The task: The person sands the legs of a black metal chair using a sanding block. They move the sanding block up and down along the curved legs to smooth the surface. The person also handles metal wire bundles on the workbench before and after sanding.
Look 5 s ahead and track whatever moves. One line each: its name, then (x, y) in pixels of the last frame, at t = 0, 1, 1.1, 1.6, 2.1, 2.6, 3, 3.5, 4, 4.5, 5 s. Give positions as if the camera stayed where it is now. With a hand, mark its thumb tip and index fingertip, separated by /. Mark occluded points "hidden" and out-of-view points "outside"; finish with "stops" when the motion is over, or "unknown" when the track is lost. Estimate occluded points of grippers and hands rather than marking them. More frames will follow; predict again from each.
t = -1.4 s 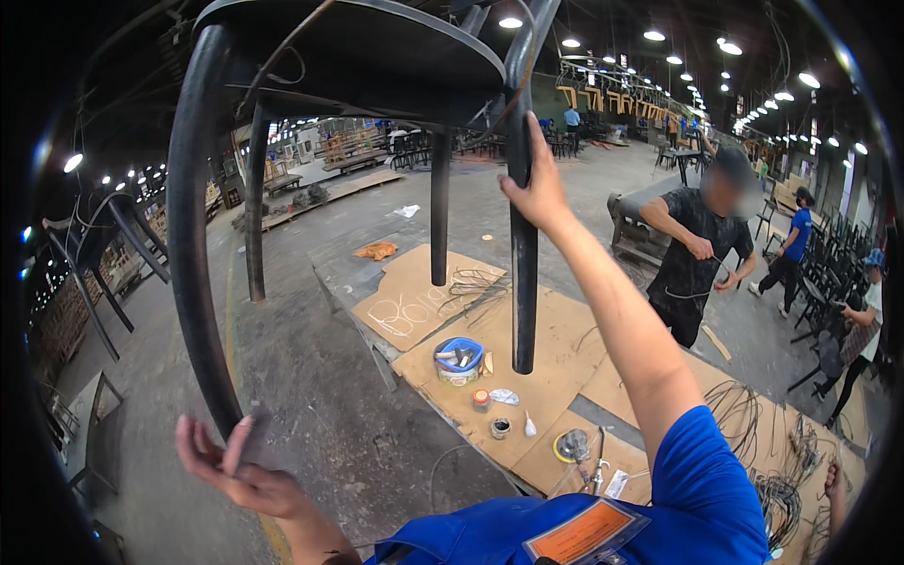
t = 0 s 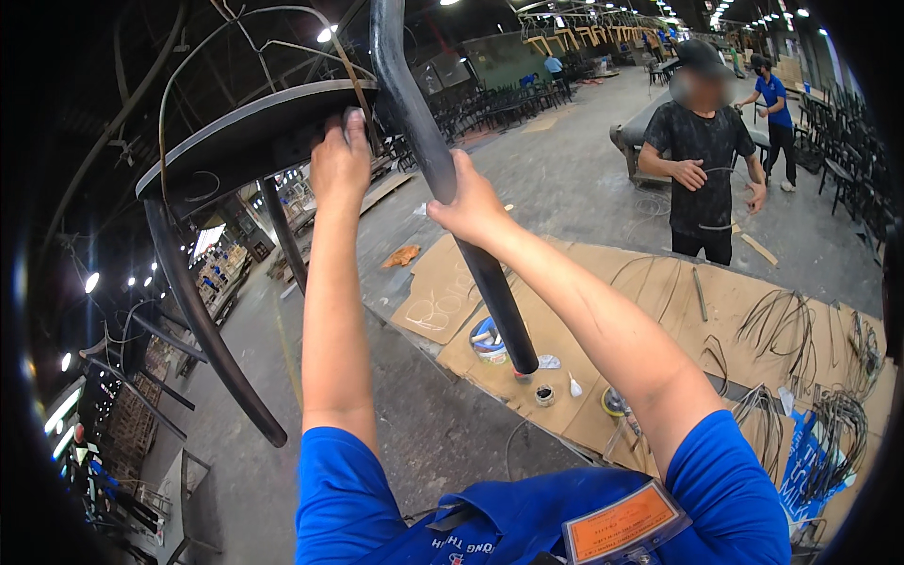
black chair: (282, 138) (252, 156) (253, 155) (254, 152) (253, 153) (243, 156) (241, 158) (247, 153) (249, 156) (246, 164) (258, 161)
gray sanding pad: (349, 119) (326, 154) (334, 146) (327, 161) (336, 149) (329, 143) (324, 147) (333, 136) (318, 147) (321, 144) (313, 169)
left hand: (356, 118)/(338, 123) (341, 139)/(323, 149) (344, 135)/(329, 150) (349, 128)/(330, 157) (352, 128)/(334, 161) (344, 131)/(324, 150) (338, 141)/(323, 147) (345, 139)/(328, 138) (339, 145)/(317, 145) (335, 142)/(317, 153) (325, 165)/(308, 176)
right hand: (431, 206)/(453, 155) (397, 227)/(419, 184) (394, 228)/(415, 187) (389, 224)/(410, 182) (391, 218)/(411, 179) (378, 222)/(401, 180) (377, 215)/(398, 176) (377, 213)/(396, 176) (373, 212)/(391, 176) (361, 215)/(378, 186) (374, 208)/(387, 177)

